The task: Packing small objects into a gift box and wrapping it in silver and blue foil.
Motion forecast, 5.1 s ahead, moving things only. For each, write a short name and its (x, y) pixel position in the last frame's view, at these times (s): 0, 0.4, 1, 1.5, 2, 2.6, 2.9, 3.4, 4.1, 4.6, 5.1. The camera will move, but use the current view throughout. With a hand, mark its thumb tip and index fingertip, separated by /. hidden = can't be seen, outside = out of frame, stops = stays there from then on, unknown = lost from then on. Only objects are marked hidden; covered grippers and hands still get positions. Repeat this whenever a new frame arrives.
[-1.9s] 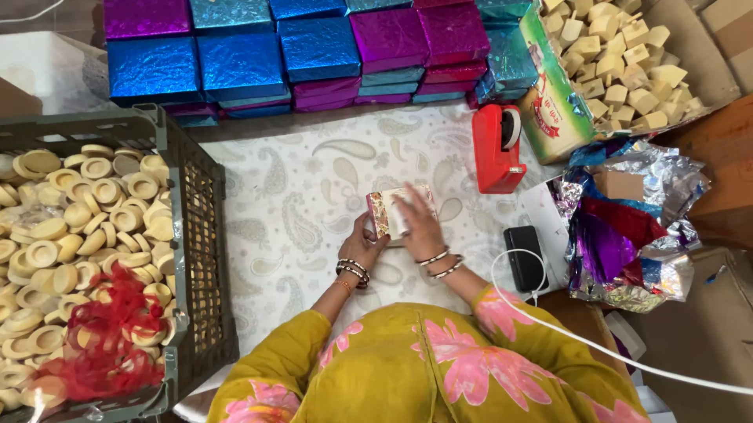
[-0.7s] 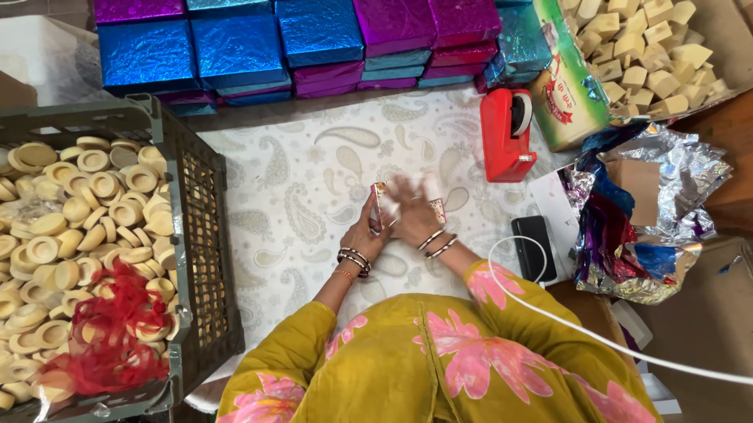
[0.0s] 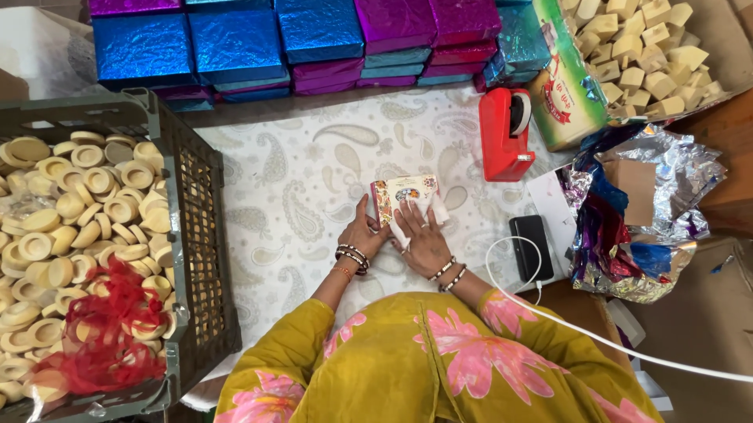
cream floral gift box lid: (404, 200) (406, 203) (404, 205) (395, 211) (401, 206) (402, 206) (401, 207) (406, 208) (402, 207) (407, 211) (381, 211)
small white wiping cloth: (418, 221) (440, 209) (440, 193) (414, 193) (426, 219) (400, 198) (424, 202) (441, 202) (421, 202) (434, 182) (432, 199)
left hand: (389, 230)/(361, 194) (392, 229)/(374, 202) (391, 217)/(367, 185) (390, 220)/(365, 189) (392, 220)/(366, 188) (390, 219)/(367, 187) (393, 219)/(363, 189) (394, 219)/(370, 195) (402, 226)/(390, 188) (401, 236)/(392, 204) (358, 200)/(354, 194)
right hand: (394, 242)/(397, 210) (424, 218)/(431, 191) (445, 204)/(444, 164) (399, 200)/(400, 173) (414, 229)/(410, 202) (394, 214)/(380, 183) (413, 214)/(416, 187) (434, 213)/(435, 190) (421, 204)/(423, 183) (428, 179)/(422, 177) (422, 199)/(412, 198)

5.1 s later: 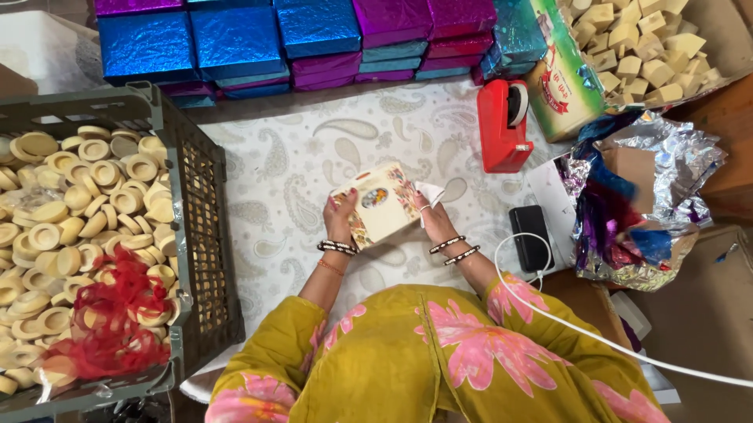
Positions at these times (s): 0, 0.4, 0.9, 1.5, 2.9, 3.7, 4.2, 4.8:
cream floral gift box lid: (379, 204) (398, 192) (393, 209) (351, 190) (394, 206) (412, 211) (403, 215) (382, 211)
white gift box base: hidden hidden hidden hidden (397, 212) (412, 211) (403, 215) hidden
small white wiping cloth: (429, 193) (455, 178) (438, 176) (454, 180) (434, 188) (450, 180) (419, 195) hidden
left hand: (356, 194)/(352, 188) (379, 204)/(359, 190) (384, 200)/(377, 189) (343, 190)/(333, 182) (387, 218)/(376, 190) (405, 233)/(395, 207) (405, 233)/(395, 206) (358, 194)/(354, 188)
right hand: (419, 193)/(410, 192) (437, 176)/(433, 169) (422, 176)/(417, 166) (447, 189)/(453, 183) (426, 203)/(425, 172) (450, 177)/(446, 169) (415, 194)/(411, 188) (423, 194)/(411, 193)

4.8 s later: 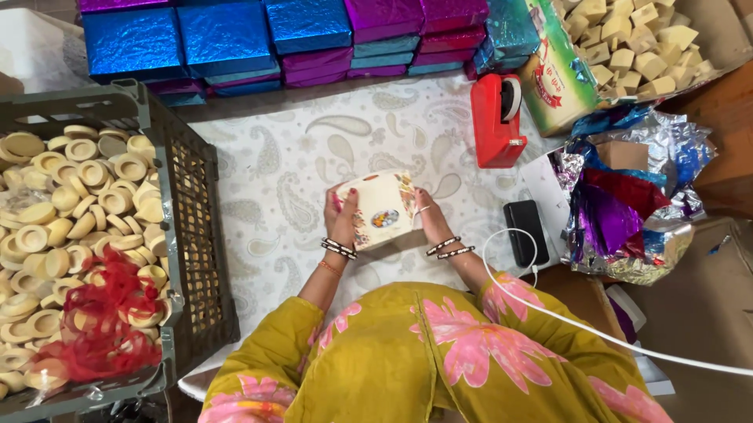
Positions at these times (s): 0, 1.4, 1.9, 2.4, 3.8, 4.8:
cream floral gift box lid: (379, 209) (400, 207) (397, 204) (399, 202) (374, 211) (394, 207)
small white wiping cloth: hidden (413, 184) (380, 212) (440, 182) (414, 200) (421, 189)
left hand: (355, 192)/(351, 186) (386, 233)/(379, 195) (382, 227)/(372, 206) (389, 226)/(376, 203) (359, 200)/(326, 181) (389, 229)/(378, 204)
right hand: (420, 192)/(408, 191) (421, 220)/(403, 190) (375, 228)/(368, 207) (446, 174)/(435, 172) (402, 219)/(402, 194) (415, 190)/(411, 178)

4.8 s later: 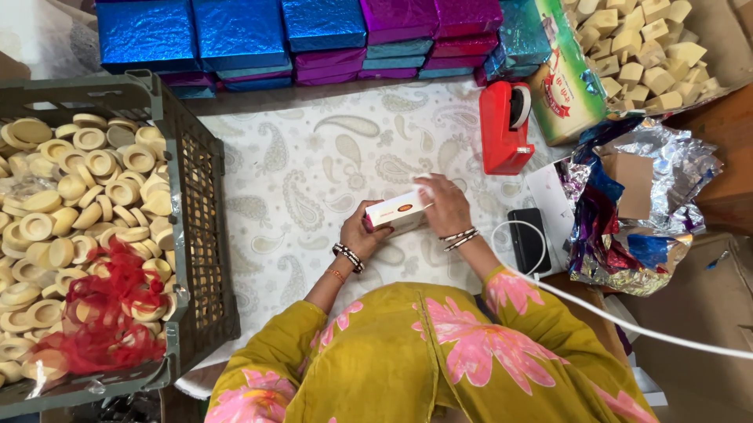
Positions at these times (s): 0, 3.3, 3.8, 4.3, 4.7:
cream floral gift box lid: (399, 209) (353, 234) (363, 233) (368, 233) (365, 224)
small white wiping cloth: (426, 192) (488, 193) stops
left hand: (393, 230)/(382, 205) (351, 231)/(342, 218) (359, 227)/(348, 217) (363, 228)/(349, 218) (362, 224)/(344, 211)

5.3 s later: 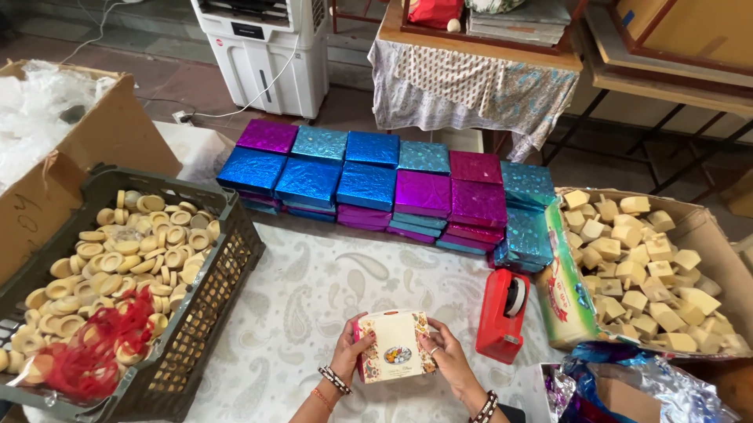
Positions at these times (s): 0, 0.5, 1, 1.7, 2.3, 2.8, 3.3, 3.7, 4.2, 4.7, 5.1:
cream floral gift box lid: (394, 345) (402, 368) (398, 334) (442, 316) (443, 302) (453, 305) stops
white gift box base: hidden hidden (397, 336) (380, 336) (373, 348) (375, 349) stops
left hand: (374, 337)/(369, 315) (368, 334)/(404, 347) (388, 340)/(391, 320) (352, 327)/(378, 327) (350, 343)/(347, 331) (347, 340)/(351, 331) (349, 342)/(352, 332) (355, 350)/(354, 335) stops
right hand: (422, 338)/(425, 320) (431, 341)/(423, 332) (422, 344)/(433, 317) (462, 321)/(444, 313) (467, 316)/(478, 303) (611, 280)/(612, 276) (592, 295)/(596, 272) (598, 288)/(587, 272) (610, 289)/(601, 273) (605, 290)/(597, 276) (615, 289)/(611, 277)

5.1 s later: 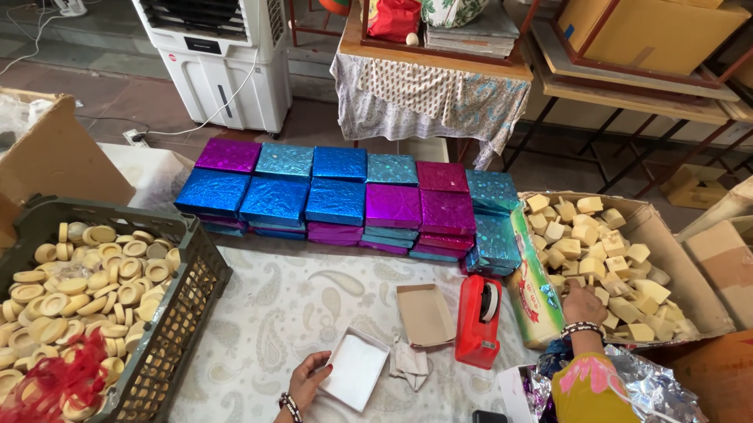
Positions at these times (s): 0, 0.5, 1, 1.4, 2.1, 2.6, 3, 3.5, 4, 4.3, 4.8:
handful of pale wooden blocks: hidden hidden hidden (592, 275) (595, 273) (470, 293) (359, 355) (351, 376) stops
left hand: (330, 366)/(331, 353) (331, 366)/(333, 354) (331, 365)/(333, 353) (332, 366)/(333, 353) (337, 372)/(333, 352) (330, 377)/(337, 353) (330, 372)/(338, 354) (335, 373)/(335, 354) (335, 382)/(337, 356) (335, 373)/(336, 356) (333, 369)/(337, 357)
right hand: (575, 289)/(571, 278) (574, 293)/(568, 281) (569, 296)/(560, 279) (564, 292)/(573, 274) (587, 275)/(610, 265) (477, 297)/(487, 281) (365, 357)/(363, 331) (367, 374)/(358, 355) (363, 391)/(362, 376) (361, 397)/(360, 384) (364, 384)/(356, 379)

